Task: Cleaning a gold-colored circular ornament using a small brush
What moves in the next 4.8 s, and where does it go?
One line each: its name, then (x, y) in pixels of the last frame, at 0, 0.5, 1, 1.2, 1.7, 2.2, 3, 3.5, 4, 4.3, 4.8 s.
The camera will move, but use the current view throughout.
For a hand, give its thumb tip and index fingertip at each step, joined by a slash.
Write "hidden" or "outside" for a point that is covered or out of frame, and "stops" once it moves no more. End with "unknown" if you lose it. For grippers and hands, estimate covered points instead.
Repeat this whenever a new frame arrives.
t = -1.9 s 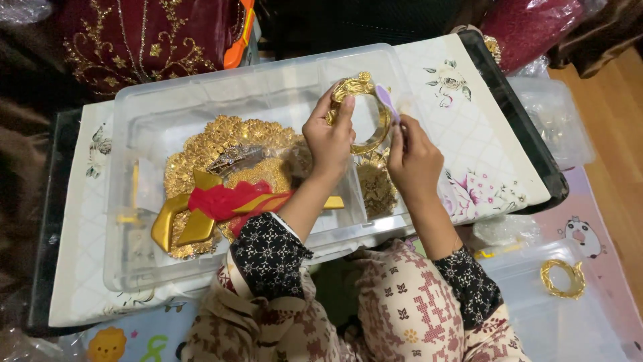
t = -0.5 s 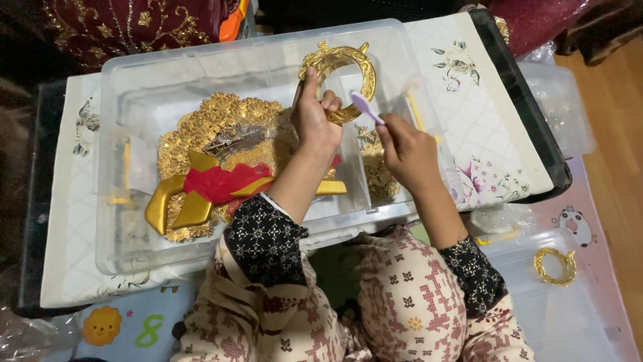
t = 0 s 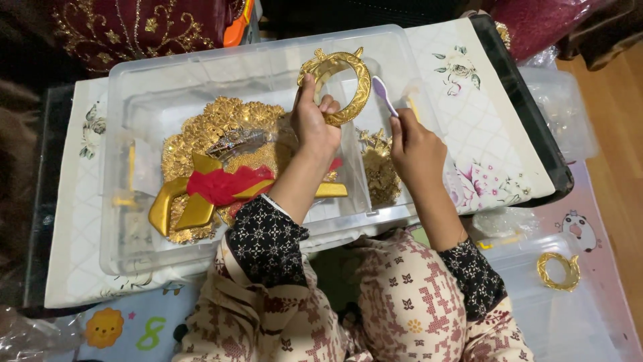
ornate gold bangle: (335, 87) (331, 86) (337, 90) (339, 91) (340, 91) (371, 99) (337, 84) (346, 87) (346, 89) (343, 95) (337, 88)
purple and white toothbrush: (393, 111) (375, 130) (368, 135) (384, 120) (387, 119) (426, 110) (368, 141) (397, 129) (388, 133) (393, 123) (397, 109)
left hand: (306, 76)/(311, 78) (303, 74)/(310, 80) (306, 73)/(315, 84) (311, 78)/(315, 81) (311, 78)/(315, 81) (341, 77)/(346, 73) (273, 67)/(330, 50) (286, 71)/(320, 88) (291, 73)/(331, 71) (290, 77)/(333, 64) (280, 64)/(317, 63)
right hand: (393, 120)/(394, 118) (375, 137)/(379, 133) (369, 143)/(374, 140) (384, 128)/(386, 128) (387, 127)/(391, 134) (397, 121)/(394, 106) (375, 135)/(383, 148) (411, 114)/(399, 154) (397, 115)/(391, 150) (400, 120)/(385, 128) (398, 114)/(392, 107)

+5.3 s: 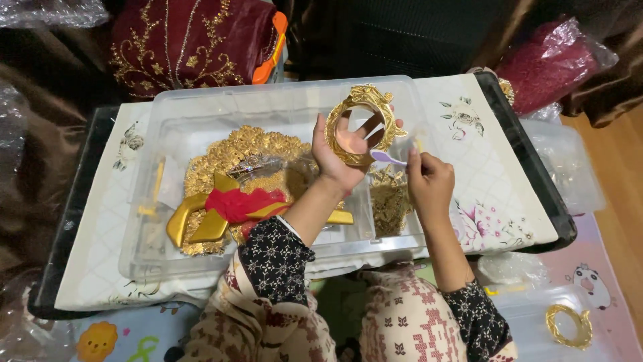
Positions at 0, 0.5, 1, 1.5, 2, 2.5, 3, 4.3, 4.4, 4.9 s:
ornate gold bangle: (361, 127) (363, 130) (364, 131) (364, 132) (362, 130) (361, 130) (372, 135) (369, 138) (366, 137) (375, 142)
purple and white toothbrush: (402, 163) (405, 161) (410, 158) (418, 156) (410, 156) (401, 166) (423, 151) (426, 153) (418, 160) (418, 178)
left hand: (314, 106)/(343, 115) (319, 110)/(359, 101) (319, 112)/(359, 103) (321, 113)/(360, 101) (320, 109)/(349, 117) (318, 109)/(356, 102) (333, 117)/(360, 116) (331, 113)/(368, 116) (329, 116)/(366, 116) (340, 116)/(363, 130)
right hand: (411, 148)/(408, 175) (419, 153)/(418, 185) (426, 149)/(422, 181) (435, 148)/(427, 177) (427, 151)/(421, 179) (421, 152)/(418, 185) (440, 148)/(423, 173) (445, 150)/(429, 178) (435, 152)/(427, 185) (418, 148)/(416, 141)

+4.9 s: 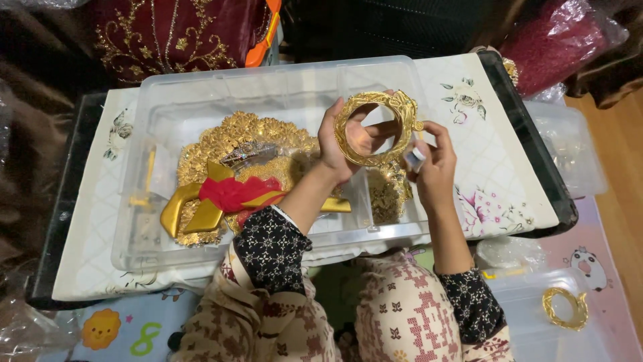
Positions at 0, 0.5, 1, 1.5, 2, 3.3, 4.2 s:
ornate gold bangle: (374, 128) (380, 128) (365, 114) (369, 124) (360, 118) (363, 121) (367, 126)
purple and white toothbrush: (418, 165) (406, 163) (440, 163) (432, 143) (408, 151) (400, 154) (434, 138)
left hand: (337, 101)/(362, 115) (335, 114)/(387, 95) (316, 100)/(373, 86) (328, 98)/(363, 107) (316, 104)/(350, 100) (320, 98)/(359, 93) (326, 95)/(361, 103)
right hand: (418, 134)/(416, 126) (413, 141)/(409, 133) (457, 150)/(436, 164) (456, 131)/(446, 162) (431, 136)/(428, 171) (423, 136)/(422, 171) (456, 131)/(436, 158)

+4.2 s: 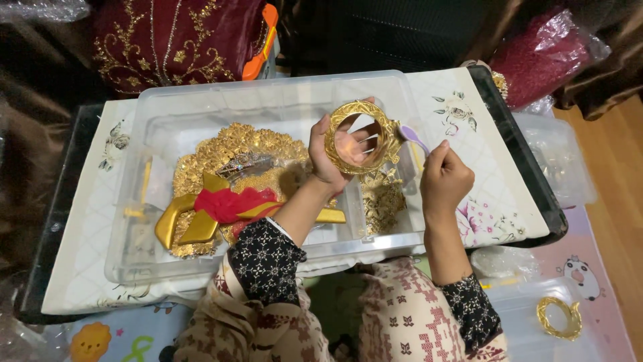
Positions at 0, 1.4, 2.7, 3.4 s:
ornate gold bangle: (360, 138) (373, 175) (375, 128) (326, 108)
purple and white toothbrush: (425, 149) (425, 152) (395, 175) (373, 193)
left hand: (319, 108)/(354, 116) (354, 123)/(381, 155) (357, 124)/(352, 109) (306, 113)/(297, 107)
right hand: (446, 142)/(428, 168) (440, 146)/(432, 179) (402, 152)/(407, 145) (363, 199)/(362, 190)

